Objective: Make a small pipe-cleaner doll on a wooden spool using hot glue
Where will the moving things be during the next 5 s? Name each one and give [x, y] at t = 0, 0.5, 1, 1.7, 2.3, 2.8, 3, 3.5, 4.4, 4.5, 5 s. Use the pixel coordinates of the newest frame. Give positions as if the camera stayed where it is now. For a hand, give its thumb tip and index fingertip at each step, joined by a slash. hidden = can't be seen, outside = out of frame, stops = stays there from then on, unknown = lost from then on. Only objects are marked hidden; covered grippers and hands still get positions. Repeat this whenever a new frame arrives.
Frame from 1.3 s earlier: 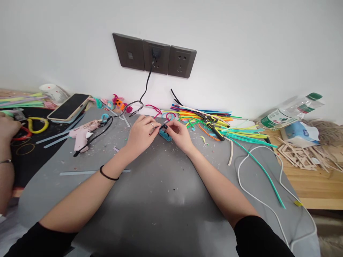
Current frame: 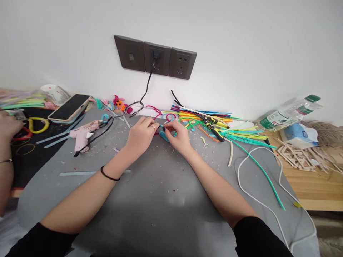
light blue pipe cleaner with curled ends: [162, 126] [162, 126] [162, 127] [163, 123] [164, 122] [166, 127] [164, 129] [167, 123] [168, 125] [168, 123] [154, 108]
left hand: [156, 126]/[157, 129] [157, 126]/[161, 128] [158, 128]/[162, 129] [158, 119]/[154, 118] [160, 120]/[156, 120] [158, 128]/[160, 130] [156, 131]/[159, 135] [161, 122]/[159, 123] [159, 126]/[161, 128] [160, 125]/[160, 125] [148, 112]/[147, 113]
right hand: [166, 129]/[163, 130] [166, 128]/[164, 129] [165, 129]/[164, 130] [163, 127]/[163, 124] [172, 121]/[172, 120] [172, 120]/[174, 122] [168, 122]/[171, 124] [176, 118]/[175, 120] [174, 119]/[175, 121] [176, 119]/[175, 120] [177, 132]/[165, 110]

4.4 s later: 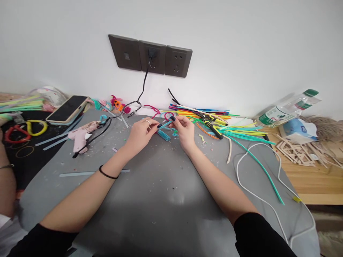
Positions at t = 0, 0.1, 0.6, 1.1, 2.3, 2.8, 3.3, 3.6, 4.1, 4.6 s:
light blue pipe cleaner with curled ends: [166, 124] [165, 122] [151, 107] [151, 107] [165, 126] [163, 121] [163, 124] [163, 128] [163, 122] [164, 126]
left hand: [157, 126]/[159, 127] [158, 124]/[158, 124] [145, 112]/[144, 112] [146, 111]/[144, 112] [160, 128]/[160, 132] [160, 120]/[158, 125] [159, 124]/[159, 128] [162, 130]/[160, 135] [161, 121]/[158, 126] [158, 129]/[158, 133]
right hand: [171, 118]/[173, 120] [173, 117]/[173, 118] [174, 130]/[162, 108] [183, 140]/[157, 108] [168, 120]/[170, 125] stops

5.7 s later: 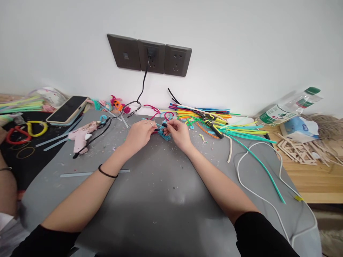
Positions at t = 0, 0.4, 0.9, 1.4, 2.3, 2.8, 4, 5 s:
light blue pipe cleaner with curled ends: [162, 127] [163, 120] [163, 124] [163, 124] [165, 116] [167, 119] [165, 125] hidden
pale pink spool doll with magenta coiled top: [154, 131] [154, 131] [154, 131] [153, 129] [152, 125] [157, 123] stops
left hand: [155, 127]/[155, 133] [157, 117]/[156, 125] [157, 122]/[156, 125] [157, 125]/[158, 129] [155, 126]/[152, 118] [160, 123]/[155, 116] [158, 128]/[157, 118] [158, 130]/[159, 120]
right hand: [162, 122]/[164, 127] [170, 117]/[171, 122] [167, 119]/[167, 123] [166, 120]/[168, 124] [170, 117]/[173, 119] [160, 125]/[161, 124] [159, 130]/[156, 124] [163, 128]/[159, 122]

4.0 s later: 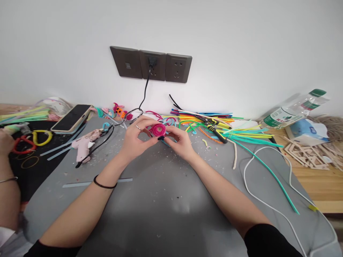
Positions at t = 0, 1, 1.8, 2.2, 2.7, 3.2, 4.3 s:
pale pink spool doll with magenta coiled top: [158, 131] [160, 133] [161, 132] [162, 130] [160, 130] [160, 129] [165, 122]
left hand: [160, 135]/[160, 125] [161, 138]/[161, 127] [162, 140]/[157, 119] [159, 137]/[158, 133] [160, 138]/[158, 133] [161, 138]/[153, 130] [147, 120]/[138, 123]
right hand: [162, 137]/[158, 131] [165, 134]/[161, 129] [165, 134]/[162, 128] [167, 132]/[164, 127] [167, 133]/[164, 127] [167, 132]/[164, 126] [165, 131]/[166, 125]

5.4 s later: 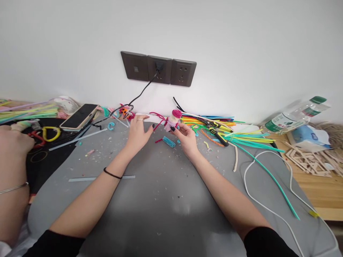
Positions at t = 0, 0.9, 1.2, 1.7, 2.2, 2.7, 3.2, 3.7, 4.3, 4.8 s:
pale pink spool doll with magenta coiled top: [173, 121] [173, 120] [173, 120] [174, 119] [172, 120] [170, 122] [160, 122] [171, 134] [171, 132] [169, 130]
orange pipe-cleaner doll with magenta hair: [125, 111] [135, 107] [152, 112] stops
left hand: [151, 125]/[149, 119] [141, 115]/[134, 106] [154, 119]/[150, 106] [154, 119]/[148, 106] [144, 114]/[144, 111] [171, 131]/[167, 121] [164, 127]/[161, 122] [172, 142]/[171, 134] [172, 141]/[170, 134] [170, 139]/[167, 133]
right hand: [172, 128]/[172, 125] [172, 128]/[173, 125] [172, 128]/[173, 125] [172, 127]/[173, 125] [172, 128]/[172, 126] [169, 130]/[170, 128] [169, 130]/[168, 130] [178, 123]/[178, 124] [178, 124]/[178, 124] [176, 126]/[175, 122]

